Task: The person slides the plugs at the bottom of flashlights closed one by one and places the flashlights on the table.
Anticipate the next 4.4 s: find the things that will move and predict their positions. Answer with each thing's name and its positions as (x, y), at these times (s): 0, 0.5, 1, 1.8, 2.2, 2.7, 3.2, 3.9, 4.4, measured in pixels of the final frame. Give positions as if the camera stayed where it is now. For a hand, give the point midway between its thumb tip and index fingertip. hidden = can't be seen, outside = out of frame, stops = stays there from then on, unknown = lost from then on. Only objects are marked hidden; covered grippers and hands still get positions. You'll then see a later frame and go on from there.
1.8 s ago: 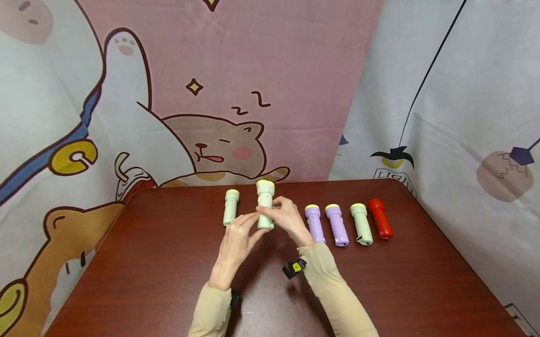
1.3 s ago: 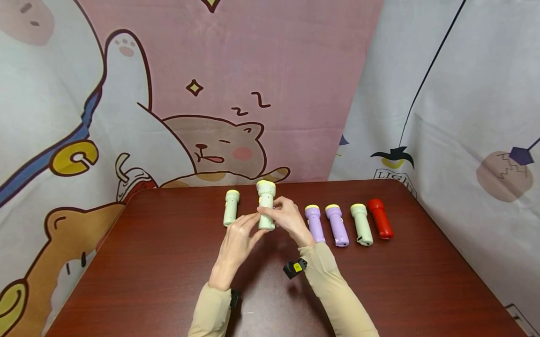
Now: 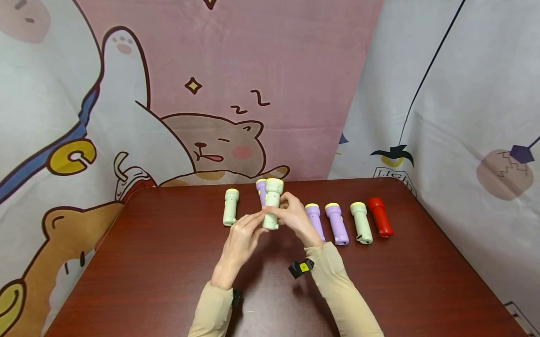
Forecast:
pale green flashlight: (273, 203) (270, 208) (275, 217) (288, 227) stops
left hand: (269, 223) (271, 226) (266, 222) (258, 218) (246, 214) (231, 211) stops
right hand: (272, 207) (272, 210) (279, 221) (290, 232) (290, 233) (291, 210) (272, 197) (268, 200) (272, 202)

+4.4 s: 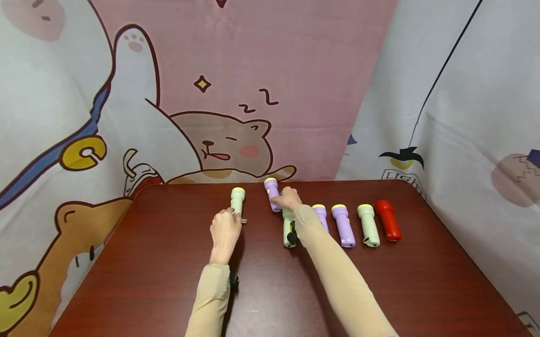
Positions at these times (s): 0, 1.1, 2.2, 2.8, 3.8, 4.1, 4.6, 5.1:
purple flashlight: (273, 195) (270, 177) (278, 182) (278, 184) stops
left hand: (239, 212) (258, 206) (270, 204) (274, 205) stops
right hand: (278, 201) (274, 183) (277, 185) (279, 183) (278, 188) stops

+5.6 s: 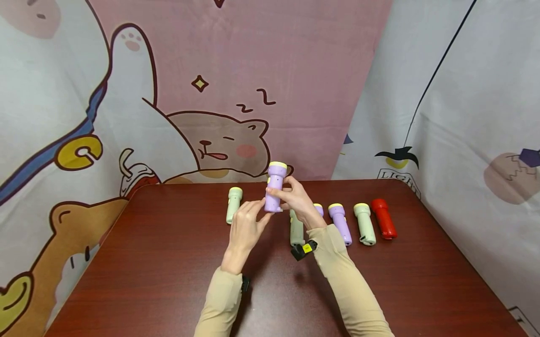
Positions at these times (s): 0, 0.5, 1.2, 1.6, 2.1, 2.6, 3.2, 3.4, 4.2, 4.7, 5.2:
purple flashlight: (275, 187) (275, 187) (276, 188) (276, 192) (276, 200) (274, 216) (272, 225) stops
left hand: (272, 207) (271, 207) (272, 209) (273, 212) (271, 217) (256, 212) (252, 212) (252, 211) (231, 211) (225, 214) (226, 215)
right hand: (275, 188) (275, 188) (276, 190) (276, 192) (275, 201) (274, 220) (271, 228) (272, 228) (265, 200) (240, 203) (234, 205)

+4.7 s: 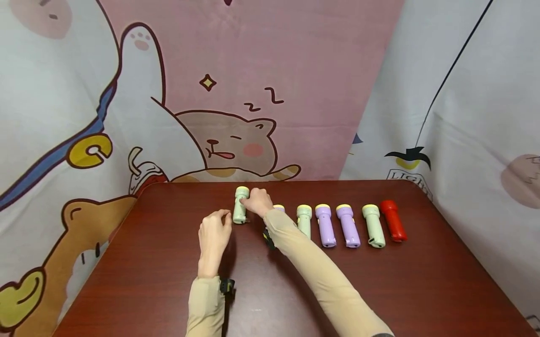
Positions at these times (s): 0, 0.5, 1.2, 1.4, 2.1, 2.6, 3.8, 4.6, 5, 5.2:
pale green flashlight: (240, 205) (241, 204) (241, 202) (243, 199) (256, 191) (269, 193) (275, 192) stops
left hand: (231, 213) (233, 214) (234, 213) (237, 211) (256, 210) (268, 210) (275, 211) stops
right hand: (246, 202) (240, 204) (242, 202) (244, 198) (255, 192) (267, 193) (273, 193) stops

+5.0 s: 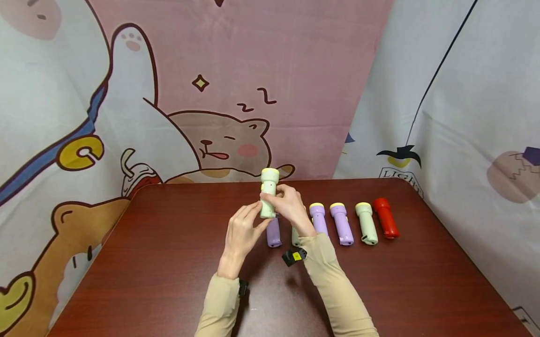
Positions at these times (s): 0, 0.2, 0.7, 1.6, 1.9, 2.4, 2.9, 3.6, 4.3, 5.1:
pale green flashlight: (268, 193) (268, 193) (269, 193) (269, 194) (270, 194) (270, 194) (270, 194) (269, 197) (264, 201) (250, 214)
left hand: (270, 212) (270, 212) (270, 213) (269, 214) (268, 214) (268, 213) (267, 213) (267, 214) (265, 219) (239, 216)
right hand: (268, 194) (269, 194) (269, 195) (269, 196) (269, 197) (269, 198) (269, 198) (268, 199) (263, 205) (249, 219)

